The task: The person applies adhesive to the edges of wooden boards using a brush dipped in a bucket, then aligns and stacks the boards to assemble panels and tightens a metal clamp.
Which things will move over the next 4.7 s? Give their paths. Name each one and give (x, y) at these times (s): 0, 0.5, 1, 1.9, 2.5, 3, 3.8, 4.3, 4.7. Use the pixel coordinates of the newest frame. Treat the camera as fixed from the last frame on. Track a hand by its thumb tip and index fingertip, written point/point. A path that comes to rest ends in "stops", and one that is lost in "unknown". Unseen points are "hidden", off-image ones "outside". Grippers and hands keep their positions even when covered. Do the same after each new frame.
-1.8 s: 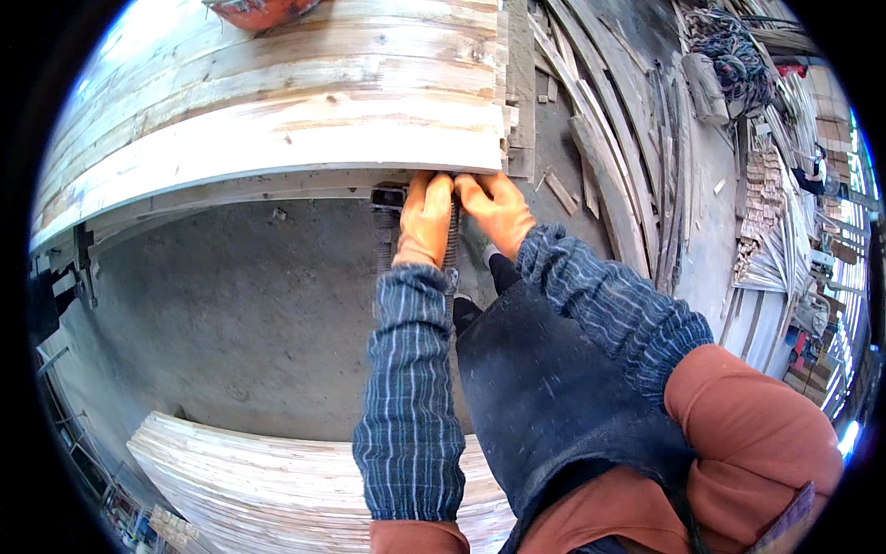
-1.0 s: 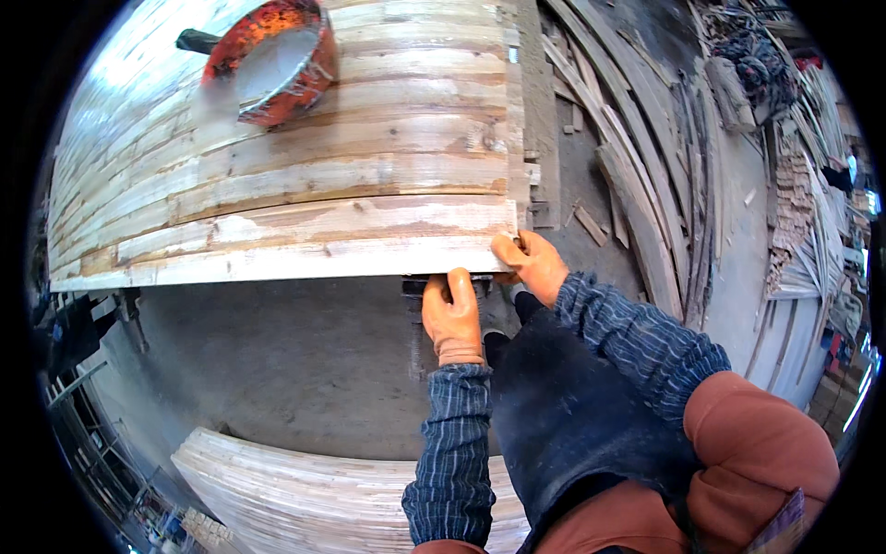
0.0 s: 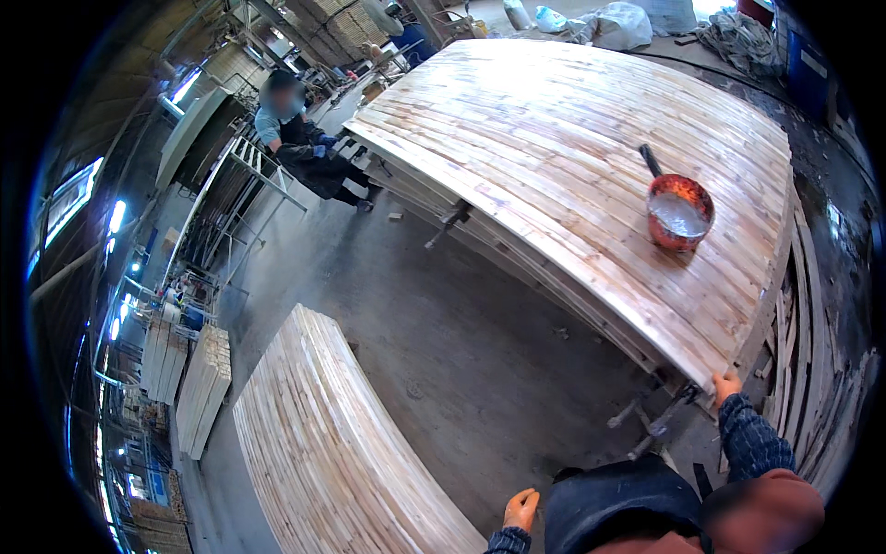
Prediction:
long wooden board: (519, 233) (520, 218) (478, 196) (471, 173) (476, 192) (477, 198) (495, 208) (504, 220) (507, 225)
red glue pot with handle: (678, 213) (678, 213) (678, 213) (678, 213) (678, 213) (678, 213) (656, 237) (646, 238) (646, 250)
glue brush: hidden hidden hidden hidden hidden hidden (651, 257) (666, 227) (635, 254)
left hand: (535, 492)/(533, 490) (440, 501)/(444, 505) (527, 286)/(527, 286) (531, 240)/(540, 235) (535, 230)/(538, 205) (508, 236)/(508, 227) (536, 262)/(552, 253) (573, 280)/(593, 279) (592, 290)/(606, 295)
right hand: (714, 376)/(721, 374) (653, 350)/(674, 332) (609, 303)/(624, 281) (604, 256)/(619, 256) (608, 310)/(613, 296) (593, 249)/(604, 245) (639, 273)/(642, 270) (672, 230)/(671, 228) (638, 272)/(643, 272)

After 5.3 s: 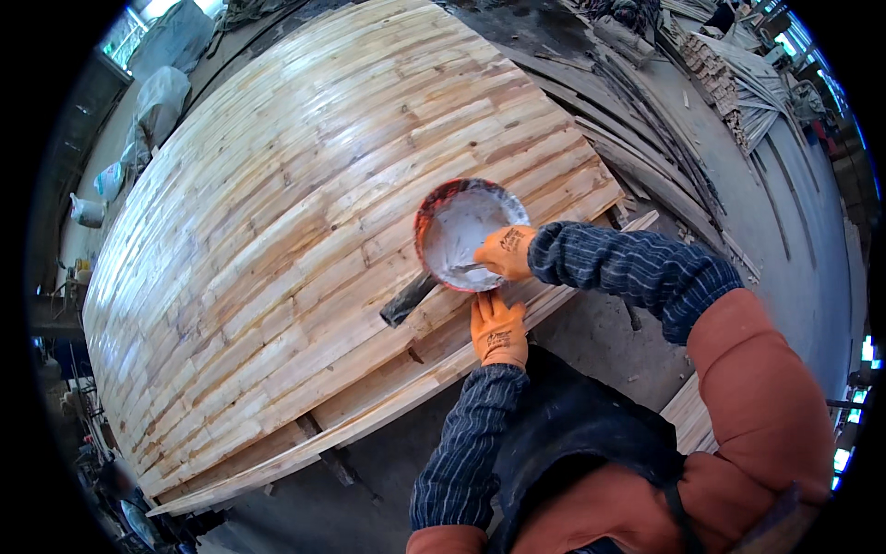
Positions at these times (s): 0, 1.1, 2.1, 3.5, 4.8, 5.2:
long wooden board: (388, 409) (514, 315) (513, 315) (386, 409) (510, 314) (509, 315)
red glue pot with handle: (471, 235) (443, 237) stops
glue brush: (468, 266) (655, 231) (635, 250) (455, 275) (632, 241) (609, 272)
left hand: (514, 318)/(519, 306) (496, 336)/(495, 319) (495, 336)/(494, 319) (504, 339)/(503, 310) (491, 339)/(488, 319) (493, 337)/(490, 318)
right hand: (492, 267)/(487, 263) (665, 249)/(656, 250) (645, 281)/(642, 258) (474, 277)/(461, 276) (654, 272)/(643, 245) (627, 307)/(616, 279)

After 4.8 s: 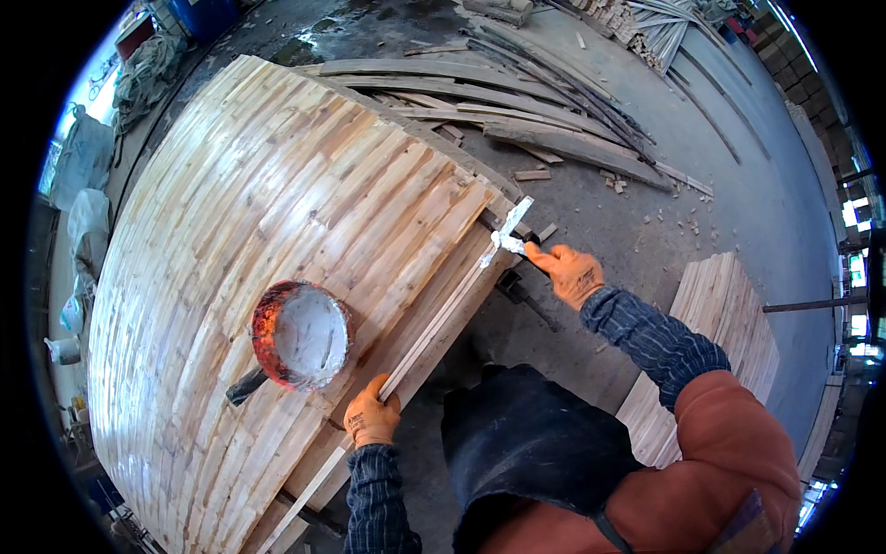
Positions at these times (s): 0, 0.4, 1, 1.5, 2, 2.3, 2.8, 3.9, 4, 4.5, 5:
glue brush: (515, 245) (491, 294) (522, 245) (511, 263) (536, 224) (532, 204) (517, 240) (478, 299) (473, 320) (533, 197) (522, 224)
left hand: (392, 397)/(385, 378) (392, 396)/(385, 378) (393, 398)/(386, 379) (396, 398)/(387, 379) (396, 398)/(387, 379) (400, 399)/(390, 379) (400, 399)/(390, 378) (402, 396)/(392, 375) (402, 395)/(393, 374) (412, 401)/(400, 374) (409, 399)/(402, 377)
right hand: (554, 268)/(527, 248) (526, 323)/(499, 301) (545, 269)/(536, 245) (535, 286)/(521, 264) (549, 239)/(545, 220) (549, 211)/(537, 200) (541, 258)/(527, 242) (494, 336)/(477, 320) (494, 346)/(473, 335) (564, 214)/(540, 198) (554, 227)/(528, 223)

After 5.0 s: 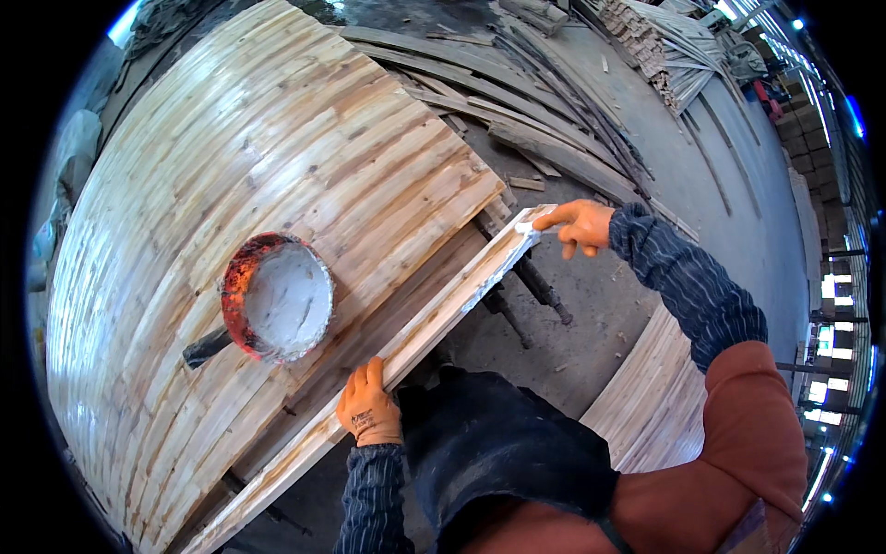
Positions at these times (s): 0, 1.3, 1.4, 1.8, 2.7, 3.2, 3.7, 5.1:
long wooden board: (397, 357) (262, 453) (259, 455) (272, 464) (277, 441) (280, 439) (281, 435) (344, 384)
red glue pot with handle: (277, 298) (277, 298) (277, 298) (284, 292) (244, 349) (252, 340) (249, 345) (235, 337)
glue brush: (533, 226) (266, 274) (269, 272) (288, 263) (271, 333) (290, 351) (280, 368) (439, 338)
left hand: (382, 389)/(379, 364) (311, 412)/(305, 399) (314, 411)/(307, 394) (328, 417)/(331, 396) (330, 385)/(322, 356) (332, 391)/(325, 360) (340, 388)/(324, 356) (341, 404)/(330, 384)
right hand: (566, 236)/(539, 226) (301, 282)/(275, 264) (293, 280)/(277, 261) (303, 264)/(300, 254) (278, 333)/(278, 323) (300, 354)/(306, 342) (288, 368)/(288, 357) (468, 352)/(456, 340)

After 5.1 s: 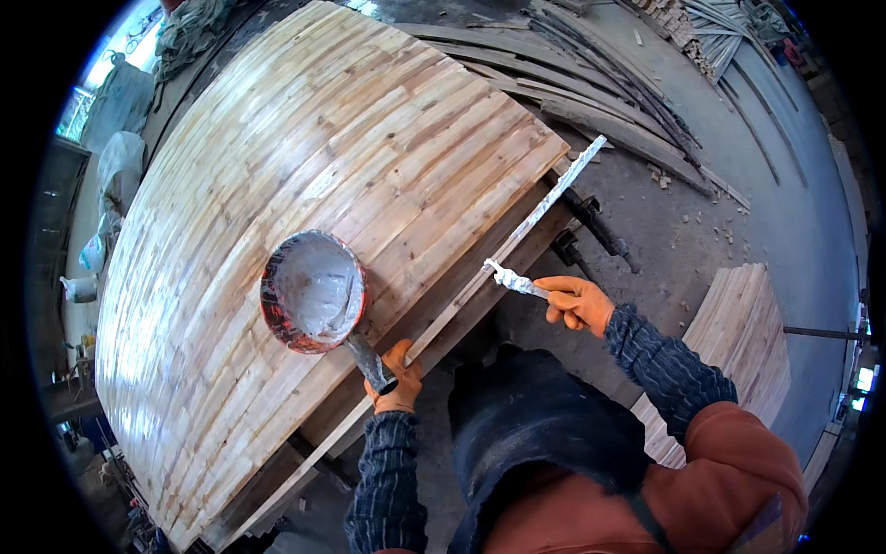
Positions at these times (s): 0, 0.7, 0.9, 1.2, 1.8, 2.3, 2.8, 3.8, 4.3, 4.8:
long wooden board: (422, 342) (367, 417) (364, 420) (403, 378) (325, 454) (334, 448) (392, 385) (396, 382) (391, 384) (382, 392)
glue brush: (521, 284) (545, 255) (533, 259) (489, 308) (444, 361) (436, 360) (543, 266) (461, 335) (532, 278) (476, 324)
left hand: (419, 363)/(409, 343) (425, 373)/(413, 351) (425, 369)/(412, 348) (406, 386)/(388, 365) (384, 410)/(369, 396) (377, 412)/(370, 404) stops
right hand: (550, 295)/(537, 286) (568, 271)/(560, 253) (554, 285)/(545, 265) (514, 334)/(500, 314) (476, 373)/(456, 360) (471, 382)/(453, 364) (549, 289)/(544, 265) (484, 363)/(472, 335) (547, 303)/(542, 269) (494, 348)/(485, 314)

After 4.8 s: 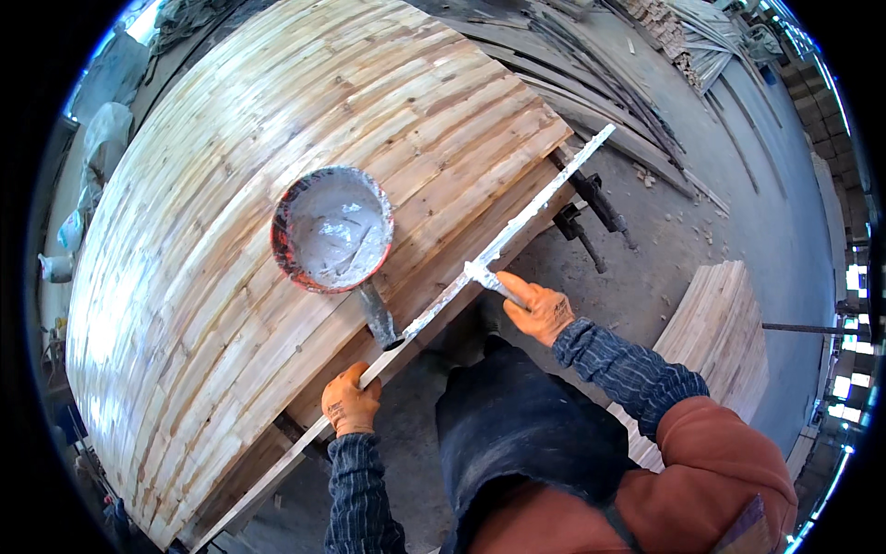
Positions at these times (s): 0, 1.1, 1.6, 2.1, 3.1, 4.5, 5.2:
long wooden board: (388, 357) (384, 360) (377, 366) (379, 362) (406, 341) (351, 390) (259, 477)
red glue pot with handle: (332, 230) (332, 230) (332, 230) (332, 230) (332, 230) (332, 230) (347, 221)
glue brush: (491, 283) (510, 263) (418, 352) (448, 317) (592, 165) (563, 169) (351, 269)
left hand: (377, 381)/(367, 370) (379, 380)/(366, 363) (377, 382)/(365, 368) (375, 381)/(365, 369) (386, 372)/(377, 360) (310, 433)/(297, 416) (311, 440)/(265, 424)
right hand: (508, 307)/(502, 272) (520, 281)/(521, 261) (441, 372)/(432, 349) (491, 328)/(462, 308) (603, 185)/(602, 178) (583, 188)/(575, 187) (374, 270)/(379, 282)

